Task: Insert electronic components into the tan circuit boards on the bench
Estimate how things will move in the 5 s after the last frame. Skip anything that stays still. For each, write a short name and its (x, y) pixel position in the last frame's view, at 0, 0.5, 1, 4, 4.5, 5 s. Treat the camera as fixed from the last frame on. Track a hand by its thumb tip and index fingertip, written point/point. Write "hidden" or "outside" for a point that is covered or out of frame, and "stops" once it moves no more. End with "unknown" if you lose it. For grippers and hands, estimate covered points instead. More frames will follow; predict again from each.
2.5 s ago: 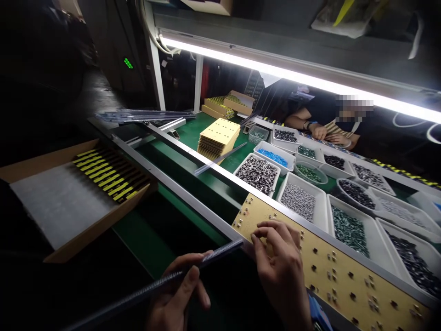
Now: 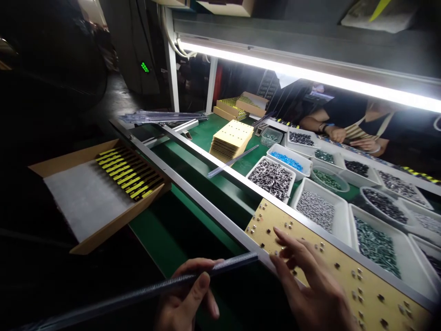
long clear plastic component tube: (145, 294) (157, 294) (150, 278) hidden hidden (234, 269)
right hand: (274, 257)/(271, 235) (272, 280)/(267, 278) (283, 218)/(279, 221) unknown

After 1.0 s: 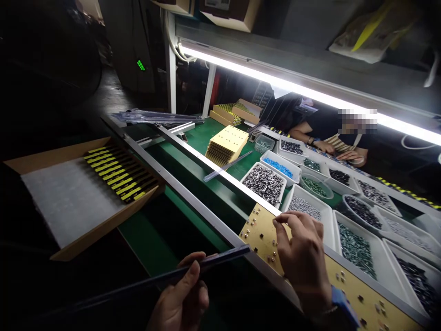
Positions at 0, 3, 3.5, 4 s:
long clear plastic component tube: (141, 286) hidden hidden (231, 274)

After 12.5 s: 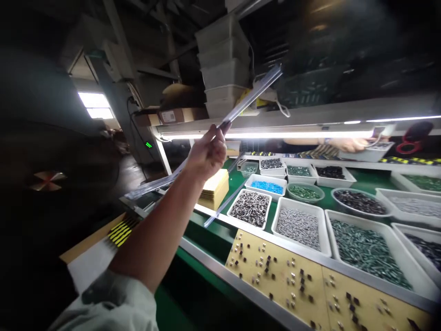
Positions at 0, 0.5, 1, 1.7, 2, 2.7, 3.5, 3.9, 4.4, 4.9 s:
long clear plastic component tube: (217, 134) (210, 191) (215, 206) stops
left hand: (216, 130)/(229, 127) (224, 184)/(222, 184) (223, 227)/(224, 226) (236, 260)/(237, 265) (235, 260)/(236, 264) (231, 262)/(233, 265) (233, 263)/(234, 267) (232, 263)/(235, 266) (238, 253)/(241, 253) (239, 250)/(240, 256)

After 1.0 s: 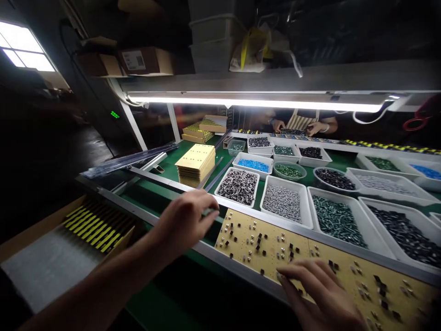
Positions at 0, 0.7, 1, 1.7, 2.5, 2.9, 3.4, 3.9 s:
left hand: (214, 209)/(215, 208) (228, 242)/(229, 246) (226, 241)/(227, 246) (221, 244)/(224, 247) (224, 245)/(226, 249) (223, 245)/(226, 248) (229, 234)/(232, 234) (230, 231)/(231, 237)
right hand: (277, 270)/(275, 267) (259, 258)/(260, 262) (258, 261)/(259, 271) (261, 241)/(261, 246) (258, 244)/(260, 251) (262, 234)/(263, 239) (262, 227)/(262, 234) (289, 243)/(285, 237)

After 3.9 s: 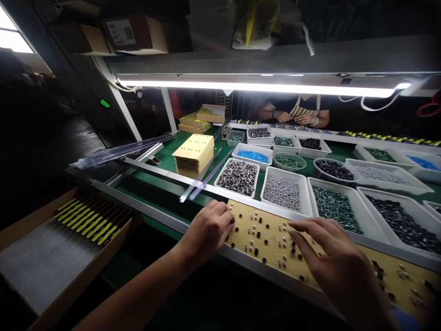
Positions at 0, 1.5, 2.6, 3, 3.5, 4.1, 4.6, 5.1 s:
left hand: (231, 222)/(232, 227) (232, 215)/(234, 218) (235, 207)/(238, 211) (242, 212)/(248, 208) (295, 245)/(293, 249) (294, 243)/(293, 247) (290, 245)/(290, 249) (292, 235)/(294, 238)
right hand: (292, 233)/(288, 227) (303, 269)/(296, 271) unknown

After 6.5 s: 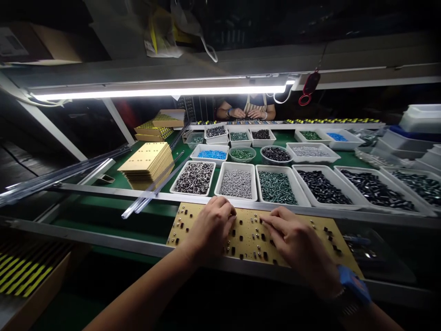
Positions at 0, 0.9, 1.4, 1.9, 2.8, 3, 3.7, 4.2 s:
left hand: (233, 215)/(235, 217) (294, 242)/(296, 246) (296, 245)/(298, 249) (293, 257)/(298, 265) (297, 234)/(298, 238) (295, 233)/(296, 236) (292, 239)/(294, 243) (293, 226)/(293, 226)
right hand: (267, 221)/(261, 224) (341, 245)/(336, 249) (347, 265)/(340, 266) (345, 266)/(336, 268) (334, 244)/(331, 248) (335, 245)/(330, 248) (337, 233)/(333, 235) (331, 228)/(332, 235)

